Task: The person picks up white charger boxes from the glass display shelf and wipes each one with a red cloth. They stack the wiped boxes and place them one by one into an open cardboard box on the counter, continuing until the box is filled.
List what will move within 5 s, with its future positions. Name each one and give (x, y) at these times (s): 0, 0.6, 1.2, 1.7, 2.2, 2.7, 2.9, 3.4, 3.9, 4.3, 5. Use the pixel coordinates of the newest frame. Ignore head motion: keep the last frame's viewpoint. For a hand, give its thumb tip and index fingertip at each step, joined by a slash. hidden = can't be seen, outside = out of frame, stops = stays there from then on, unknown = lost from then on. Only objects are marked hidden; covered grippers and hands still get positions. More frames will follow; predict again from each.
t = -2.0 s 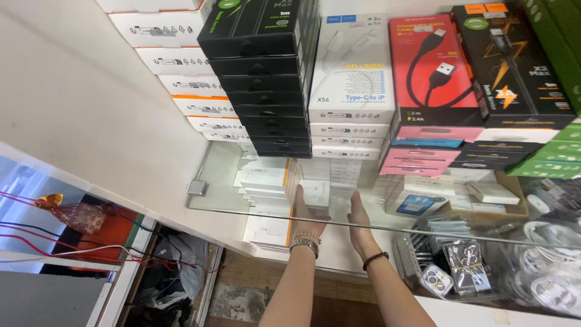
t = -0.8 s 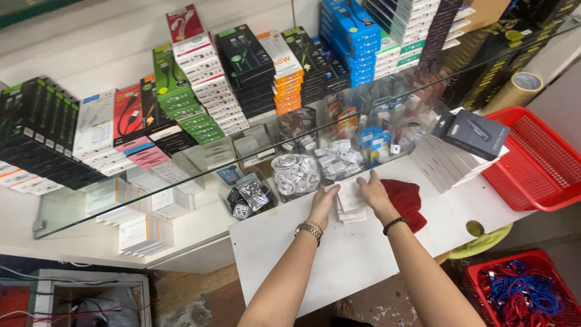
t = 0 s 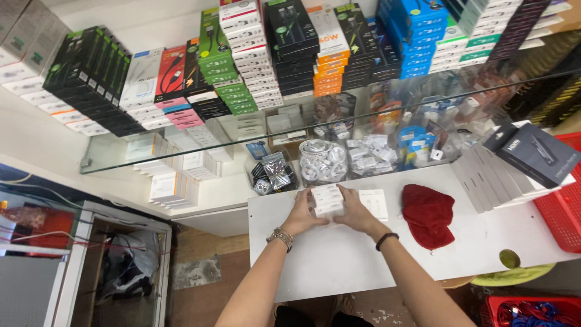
stack of small white charger boxes: (328, 201) (308, 213) (200, 179) (185, 152) stops
short stack of small white charger boxes: (373, 205) (373, 205) (373, 205) (373, 205) (373, 205) (373, 205) (373, 205) (373, 205) (370, 211) (359, 203) (297, 199)
left hand: (328, 223)/(313, 187) (321, 234)/(304, 203) (217, 181)/(226, 185) (199, 176)/(204, 180) (189, 152)/(190, 160) (186, 154)/(198, 154) (185, 155)/(200, 153) (259, 174)/(270, 174) (353, 195)/(351, 198) (352, 213)/(345, 195) (292, 201)/(293, 192)
right hand: (335, 220)/(338, 184) (317, 231)/(319, 195) (221, 184)/(226, 180) (202, 152)/(217, 152) (229, 147)/(236, 154) (225, 156)/(232, 166) (236, 159)/(239, 165) (282, 171)/(275, 171) (383, 203)/(394, 201) (366, 216)/(372, 196) (308, 199)/(317, 184)

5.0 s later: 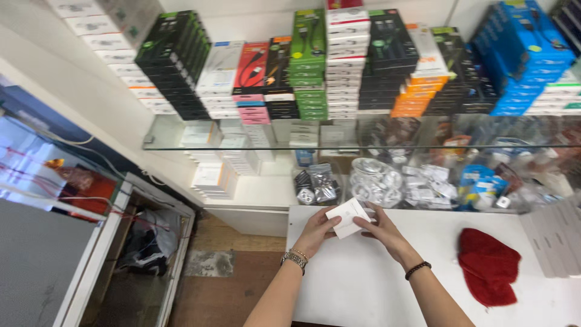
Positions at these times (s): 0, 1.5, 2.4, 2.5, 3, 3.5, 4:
short stack of small white charger boxes: (348, 218) (259, 182) (252, 151) (252, 151) hidden hidden hidden
left hand: (339, 218)/(339, 208) (234, 143)/(242, 151) (225, 136)/(232, 136) (226, 139)/(236, 138) (228, 139)/(241, 137) (221, 134)/(233, 130) (228, 134)/(242, 133)
right hand: (357, 219)/(365, 205) (268, 191)/(280, 189) (251, 158)/(265, 157) (254, 157)/(270, 154) (263, 150)/(275, 149) (252, 141)/(257, 139) (247, 142)/(257, 137)

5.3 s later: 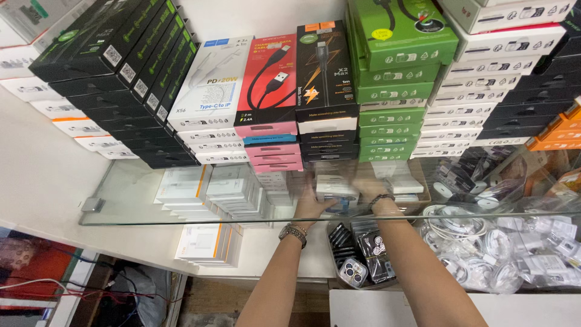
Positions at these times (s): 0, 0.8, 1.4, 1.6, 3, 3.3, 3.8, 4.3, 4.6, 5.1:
bunch of small white charger boxes: hidden hidden (263, 204) (263, 204) (263, 204) (263, 204) (263, 204) (263, 204) (268, 238) (261, 241)
white and blue Vivo charger box: hidden hidden hidden hidden (423, 217) (428, 256) outside outside stops
white and blue Vivo charger box: hidden hidden hidden hidden (432, 223) (457, 284) outside outside stops
white and blue Vivo charger box: hidden hidden hidden hidden (443, 224) (470, 301) outside outside outside outside
white and blue Vivo charger box: hidden hidden hidden hidden (323, 200) (327, 199) (338, 194) (333, 193) stops
left hand: (339, 203)/(307, 168) (340, 210)/(309, 177) (327, 214)/(308, 168) (329, 213)/(309, 169) (325, 217)/(310, 193) (325, 211)/(308, 182) (324, 216)/(318, 189) (315, 238)/(321, 238) (310, 240)/(307, 239) (295, 250)/(291, 260)
right hand: (339, 166)/(338, 159) (345, 159)/(338, 165) (358, 160)/(349, 160) (351, 164)/(351, 156) (484, 250)/(470, 240) (516, 294)/(495, 285) outside (530, 307)/(541, 311) (546, 314)/(566, 322) (525, 263)/(521, 277)

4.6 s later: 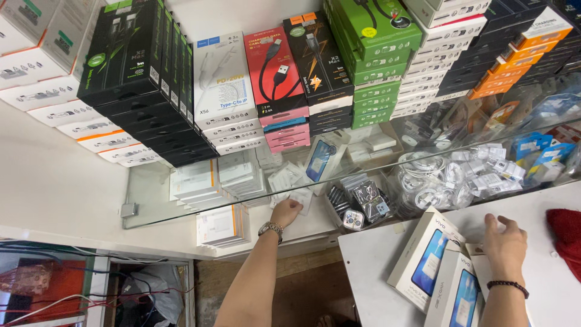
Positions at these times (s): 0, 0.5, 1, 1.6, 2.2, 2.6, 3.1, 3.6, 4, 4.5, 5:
bunch of small white charger boxes: (292, 197) (285, 202) (270, 194) (241, 248) (258, 303) (272, 324) outside (389, 308) (302, 266) hidden hidden
left hand: (304, 204)/(301, 205) (292, 216)/(291, 226) (287, 201)/(269, 197) (281, 226)/(276, 216) (285, 225)/(276, 217) (287, 219)/(282, 212) (311, 228)/(303, 218) (371, 265)/(339, 220) (329, 227)/(316, 207) (275, 202)/(272, 199) (285, 192)/(278, 192)
right hand: (488, 216)/(502, 219) (471, 181)/(470, 193) (294, 220)/(295, 192) (293, 234)/(296, 189) (309, 226)/(318, 209) (327, 218)/(326, 205) (322, 213)/(321, 203) (368, 250)/(377, 221) (341, 232)/(341, 210) (276, 141)/(276, 133) (286, 173)/(290, 163)

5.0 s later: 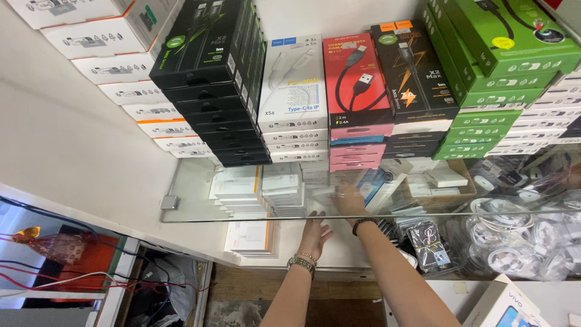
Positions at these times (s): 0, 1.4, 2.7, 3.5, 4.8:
bunch of small white charger boxes: (327, 193) (387, 253) hidden hidden hidden
white and blue Vivo charger box: (377, 186) (377, 186) (377, 186) (357, 190) (492, 312)
left hand: (323, 214)/(315, 211) (387, 256)/(370, 232) (299, 226)/(305, 223) (325, 235)/(329, 233) (478, 301)/(430, 272)
right hand: (328, 193)/(334, 184) (395, 268)/(394, 239) (333, 144)/(343, 140) (365, 179)/(364, 172) outside

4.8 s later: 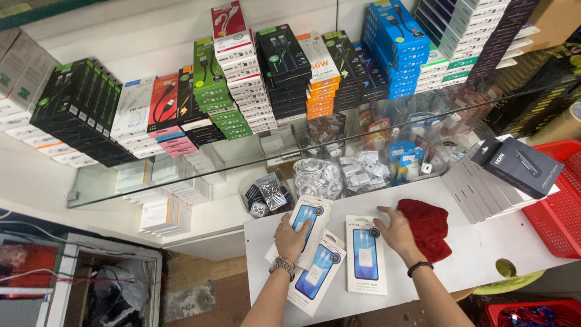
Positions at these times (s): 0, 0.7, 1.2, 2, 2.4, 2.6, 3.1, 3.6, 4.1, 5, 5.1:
white and blue Vivo charger box: (365, 254) (365, 254) (365, 254) (365, 254) (365, 254) (365, 254) (365, 254) (363, 253) (383, 214) (387, 208) (397, 212)
white and blue Vivo charger box: (307, 224) (306, 227) (347, 225) (358, 228) (408, 215) (389, 199) (394, 219) (435, 233) stops
red cloth: (426, 228) (380, 208) (353, 189) (406, 193) (414, 177) (407, 209) (440, 210) (427, 230) (409, 203) (393, 177) (409, 167)
left hand: (311, 223)/(288, 214) (306, 218)/(297, 216) (334, 209)/(332, 200) (352, 221)/(347, 204) (372, 194)/(367, 183) (342, 184)/(338, 178) (357, 196)/(345, 195) (367, 225)/(339, 207) (365, 189)/(339, 186) (380, 204)/(367, 191) (383, 204)/(368, 188)
right hand: (374, 220)/(379, 206) (374, 212)/(384, 197) (346, 196)/(362, 181) (395, 181)/(402, 180) (403, 173)/(408, 160) (394, 208)/(396, 191) (420, 207)/(430, 194) (413, 223)/(416, 214) (404, 197)/(392, 186) (376, 174)/(388, 151) (391, 161)/(394, 149)

